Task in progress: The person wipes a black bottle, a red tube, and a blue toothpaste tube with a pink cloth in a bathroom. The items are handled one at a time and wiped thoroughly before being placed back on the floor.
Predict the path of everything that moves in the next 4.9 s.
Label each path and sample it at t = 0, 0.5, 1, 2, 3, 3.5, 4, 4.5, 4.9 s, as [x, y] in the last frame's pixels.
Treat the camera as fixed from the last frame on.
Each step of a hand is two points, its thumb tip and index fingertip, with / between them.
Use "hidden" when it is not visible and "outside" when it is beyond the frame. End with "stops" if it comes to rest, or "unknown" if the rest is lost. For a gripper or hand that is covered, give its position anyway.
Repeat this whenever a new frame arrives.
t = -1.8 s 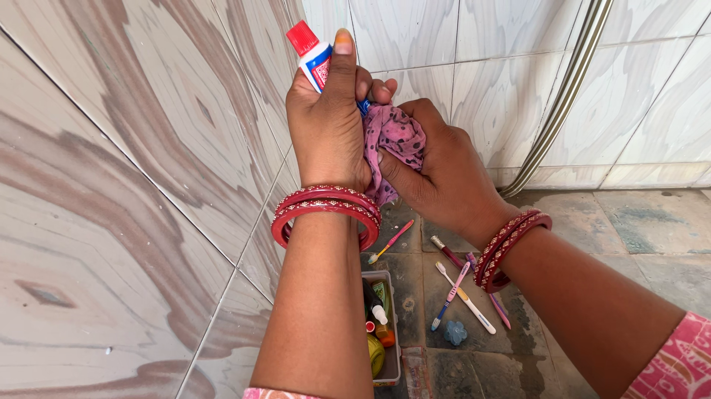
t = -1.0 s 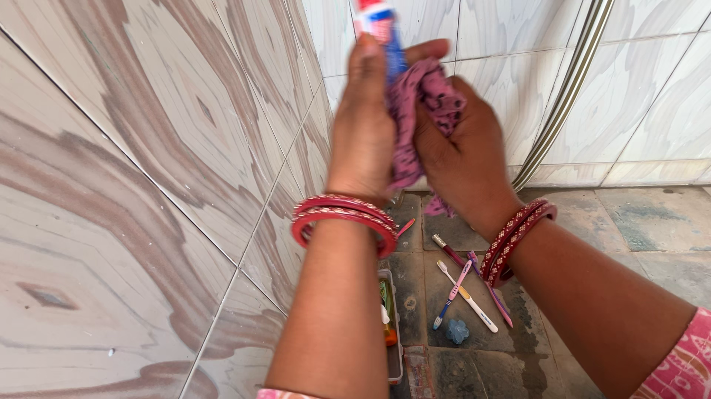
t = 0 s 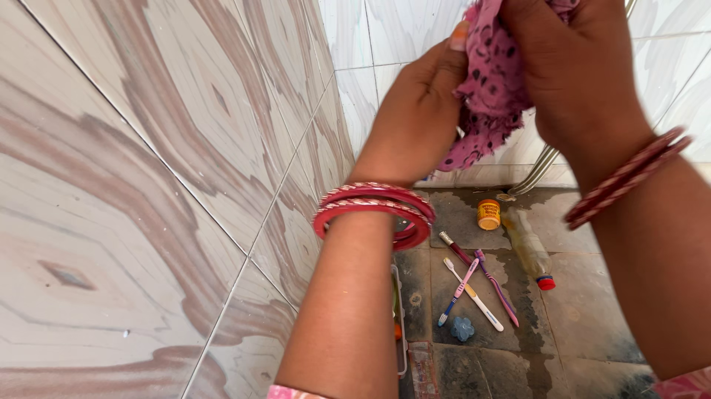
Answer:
blue and red toothpaste tube with red cap: [448, 50] [423, 76] [429, 86] [341, 168] [456, 81] [418, 143] [434, 81] [432, 98] [462, 77]
pink patterned cloth: [494, 78] [481, 89] [481, 86] [480, 108] [483, 99] [505, 84] [497, 95] [485, 84] [481, 97]
left hand: [469, 38]/[493, 61] [447, 90]/[456, 36] [459, 93]/[450, 52] [443, 93]/[440, 83] [457, 99]/[439, 90] [482, 86]/[472, 114] [480, 89]/[423, 96] [455, 112]/[444, 104] [454, 90]/[450, 70]
right hand: outside/[489, 25] [472, 23]/[469, 28] [477, 20]/[472, 26] [478, 21]/[479, 69] [477, 26]/[486, 64] [499, 3]/[497, 32] [493, 10]/[489, 26] [492, 14]/[484, 26] [494, 18]/[493, 16]

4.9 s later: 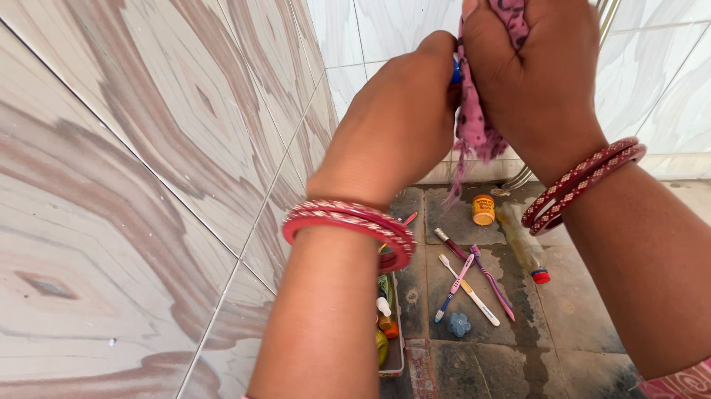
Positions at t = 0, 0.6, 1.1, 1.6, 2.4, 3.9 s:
blue and red toothpaste tube with red cap: [455, 73] [421, 133] [429, 110] [452, 69] [439, 75] [388, 125]
pink patterned cloth: [475, 94] [502, 80] [490, 81] [491, 85] [479, 86] [470, 116]
left hand: [448, 87]/[444, 66] [451, 78]/[461, 92] [467, 78]/[437, 77] [467, 71]/[441, 55] [448, 91]/[462, 66] [396, 132]/[411, 103]
right hand: [487, 13]/[486, 11] outside/[486, 6] outside/[485, 17] outside/[492, 21] [477, 12]/[490, 33] [466, 85]/[441, 62]

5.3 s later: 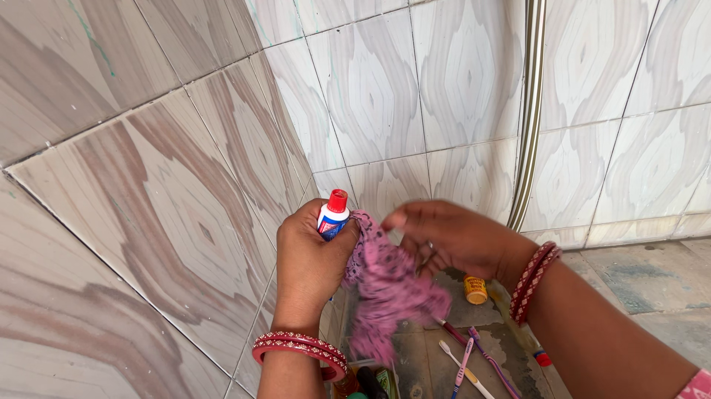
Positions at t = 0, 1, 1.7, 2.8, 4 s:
blue and red toothpaste tube with red cap: [331, 223] [358, 228] [376, 275] [308, 275] [299, 274]
pink patterned cloth: [387, 283] [395, 233] [418, 299] [446, 318] [447, 315]
left hand: [354, 220]/[349, 223] [365, 240]/[378, 229] [395, 284]/[390, 300] [405, 291]/[397, 258] [391, 273]/[397, 250]
right hand: [398, 220]/[388, 236] [405, 210]/[385, 190] [424, 269]/[394, 239] [434, 244]/[419, 248] [429, 240]/[415, 243]

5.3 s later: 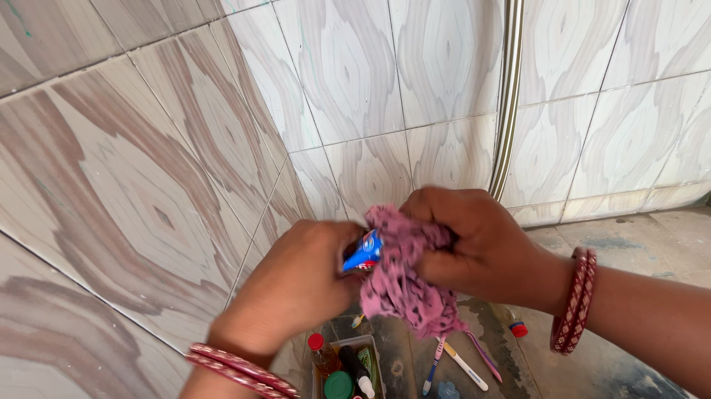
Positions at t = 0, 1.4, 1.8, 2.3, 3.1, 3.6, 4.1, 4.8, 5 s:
blue and red toothpaste tube with red cap: [361, 255] [336, 246] [339, 246] [336, 246] [336, 246] [335, 245] [334, 244] [341, 243] [340, 243]
pink patterned cloth: [405, 272] [462, 298] [467, 285] [464, 290] [463, 288] [461, 288] stops
left hand: [363, 276]/[362, 256] [377, 244]/[379, 215] [383, 242]/[386, 216] [379, 241]/[382, 220] [377, 238]/[381, 212] [372, 239]/[379, 213] [368, 239]/[379, 213] [378, 241]/[381, 219] [373, 241]/[380, 216]
right hand: [417, 257]/[421, 239] [464, 262]/[387, 227] [457, 259]/[397, 221] [447, 253]/[401, 220] [443, 244]/[408, 223] [440, 242]/[408, 226] [441, 244]/[405, 227] [438, 238]/[398, 230] [440, 235]/[398, 230]

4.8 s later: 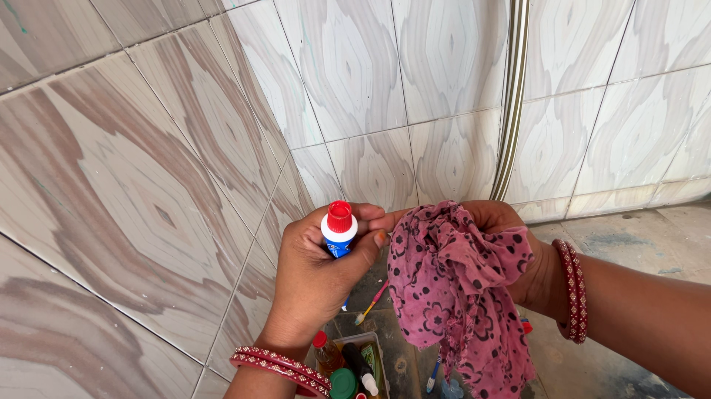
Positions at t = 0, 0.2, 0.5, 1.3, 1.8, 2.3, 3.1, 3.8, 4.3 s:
blue and red toothpaste tube with red cap: [339, 241] [338, 241] [353, 234] [386, 258] [292, 300] [399, 285] [396, 267] [364, 267] [379, 265]
pink patterned cloth: [458, 288] [456, 287] [414, 251] [419, 285] [439, 316] [423, 282] [422, 287] [406, 235] [404, 268]
left hand: [377, 238]/[379, 216] [372, 239]/[379, 213] [376, 243]/[373, 214] [389, 267]/[386, 254] [375, 255]/[374, 251] [436, 327]/[427, 301] [400, 287]/[391, 279] [404, 309]/[388, 289] [389, 287]/[377, 274]
right hand: [437, 235]/[397, 227] [439, 232]/[397, 227] [430, 202]/[400, 172] [412, 261]/[393, 235] [406, 224]/[398, 238] [428, 285]/[418, 265] [419, 253]/[416, 235] [423, 278]/[403, 199] [428, 274]/[388, 239]

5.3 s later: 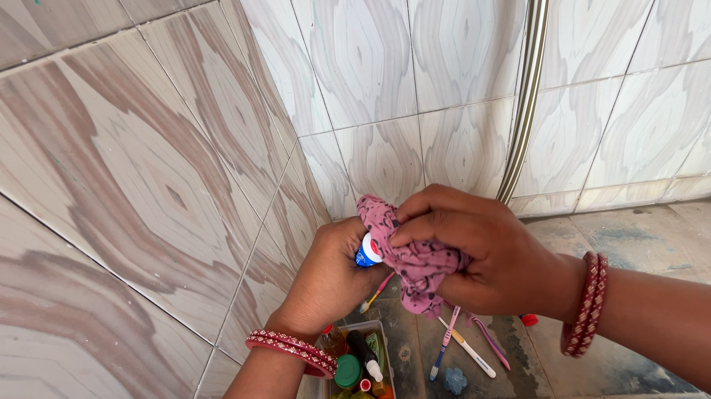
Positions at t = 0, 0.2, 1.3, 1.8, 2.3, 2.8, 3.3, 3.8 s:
blue and red toothpaste tube with red cap: [368, 253] [373, 251] [402, 243] [384, 228] [365, 188] [389, 201] [392, 203] [397, 194]
pink patterned cloth: [417, 259] [414, 255] [425, 266] [432, 255] [386, 210] [428, 219] [431, 271] [428, 244]
left hand: [396, 268]/[394, 242] [397, 268]/[388, 248] [395, 248]/[393, 233] [399, 230]/[381, 223] [328, 161]/[381, 138] [414, 192]/[393, 191] [420, 207]/[407, 199] [430, 180]/[394, 218]
right hand: [432, 273]/[398, 240] [417, 279]/[402, 242] [431, 240]/[411, 215] [435, 183]/[423, 187] [386, 266]/[373, 192] [410, 236]/[423, 182] [404, 249]/[386, 217] [428, 221]/[426, 194]

